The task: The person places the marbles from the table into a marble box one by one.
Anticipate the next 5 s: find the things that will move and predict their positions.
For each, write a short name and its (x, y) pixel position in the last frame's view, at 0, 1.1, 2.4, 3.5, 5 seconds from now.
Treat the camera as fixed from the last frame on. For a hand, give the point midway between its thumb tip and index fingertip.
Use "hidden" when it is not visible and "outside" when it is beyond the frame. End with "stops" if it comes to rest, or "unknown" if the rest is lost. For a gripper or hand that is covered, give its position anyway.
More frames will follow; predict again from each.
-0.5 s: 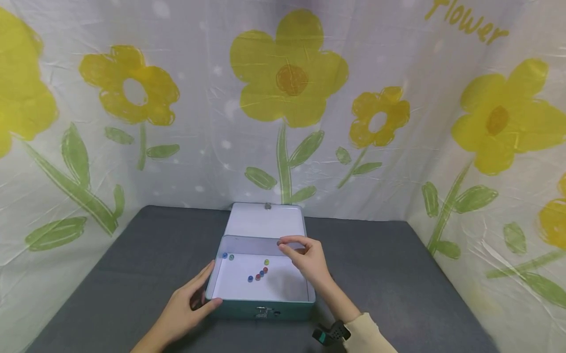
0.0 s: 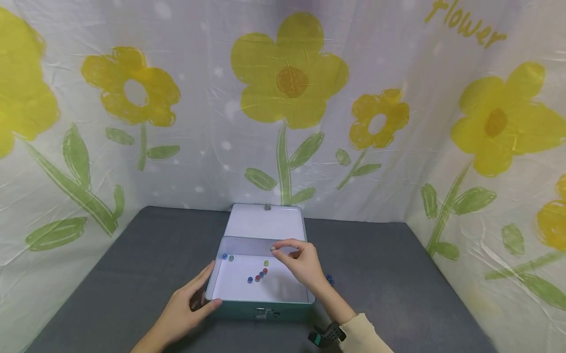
grey-green glass marble: (272, 249) (241, 280) stops
teal-blue glass marble: (332, 282) (332, 282) (332, 282) (333, 281) (338, 251)
right hand: (268, 248) (287, 248) (328, 275) (326, 280) (333, 251)

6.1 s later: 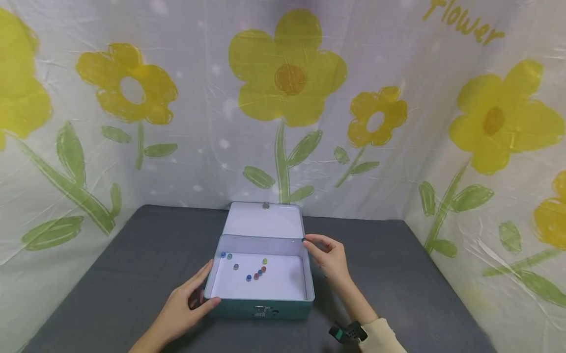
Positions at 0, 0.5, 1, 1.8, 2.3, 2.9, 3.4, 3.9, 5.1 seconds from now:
teal-blue glass marble: (303, 239) (289, 238) (277, 244) (269, 257) (258, 282) stops
right hand: (300, 240) (286, 239) (273, 244) (264, 257) (267, 254) (291, 247) (309, 253) (322, 265) (324, 278)

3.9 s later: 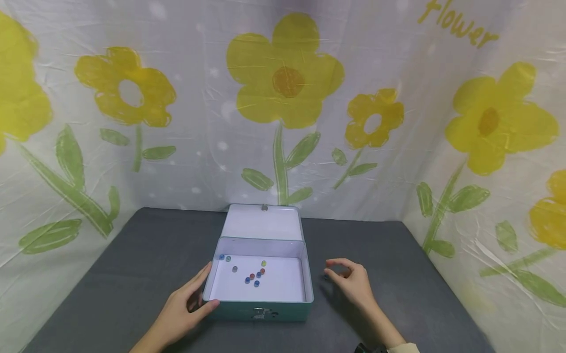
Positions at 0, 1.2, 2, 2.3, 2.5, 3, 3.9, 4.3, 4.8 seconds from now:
dark blue glass marble: (326, 277) (326, 277) (326, 271) (326, 270) (326, 269) (334, 264) (336, 245) (319, 243) (297, 240)
right hand: (320, 267) (323, 279) (322, 271) (322, 269) (322, 269) (330, 263) (332, 246) (316, 243) (294, 242)

